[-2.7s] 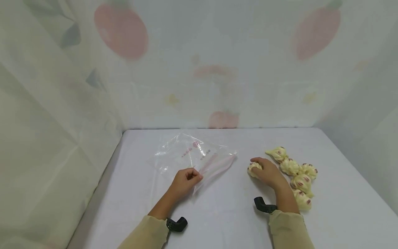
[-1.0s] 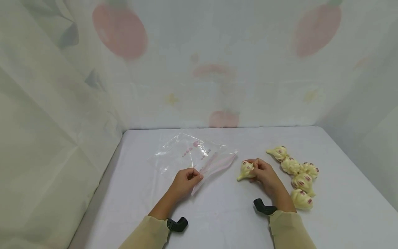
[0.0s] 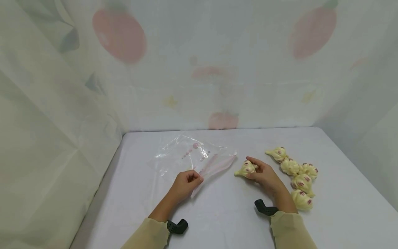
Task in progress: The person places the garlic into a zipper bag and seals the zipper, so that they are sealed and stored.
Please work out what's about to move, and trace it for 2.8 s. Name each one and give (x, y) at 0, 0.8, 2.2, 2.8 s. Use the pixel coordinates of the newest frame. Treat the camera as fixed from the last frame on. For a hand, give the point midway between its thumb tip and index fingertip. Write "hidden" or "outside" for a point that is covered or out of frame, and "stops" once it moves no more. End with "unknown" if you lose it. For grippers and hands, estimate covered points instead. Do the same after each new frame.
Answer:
garlic bulb with purple spots: (248, 169) (234, 166) (217, 170) (213, 167)
right hand: (243, 167) (228, 166) (219, 173) (217, 172)

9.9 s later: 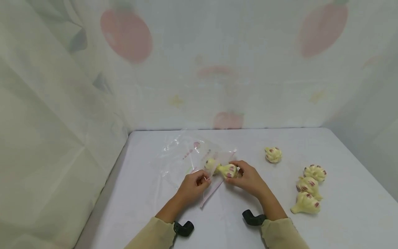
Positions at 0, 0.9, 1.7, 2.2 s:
garlic bulb with purple spots: (229, 171) (219, 174) (213, 172) (213, 171)
right hand: (223, 173) (220, 177) (215, 178) (241, 162)

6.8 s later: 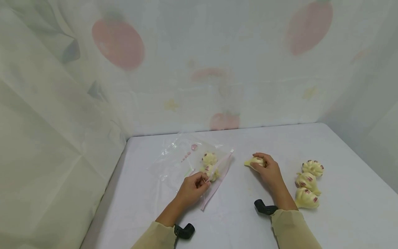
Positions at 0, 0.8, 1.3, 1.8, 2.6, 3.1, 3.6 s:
garlic bulb with purple spots: (257, 163) (249, 165) (231, 172) (225, 172) (220, 172) (217, 168) (213, 161)
right hand: (249, 160) (243, 160) (225, 170) (217, 171) (218, 172) (219, 174) (222, 168)

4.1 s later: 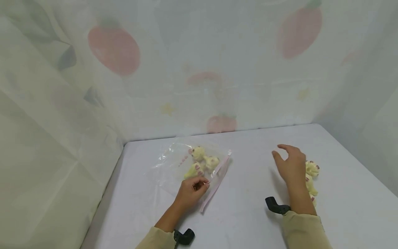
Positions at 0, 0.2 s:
right hand: (273, 149) (288, 151)

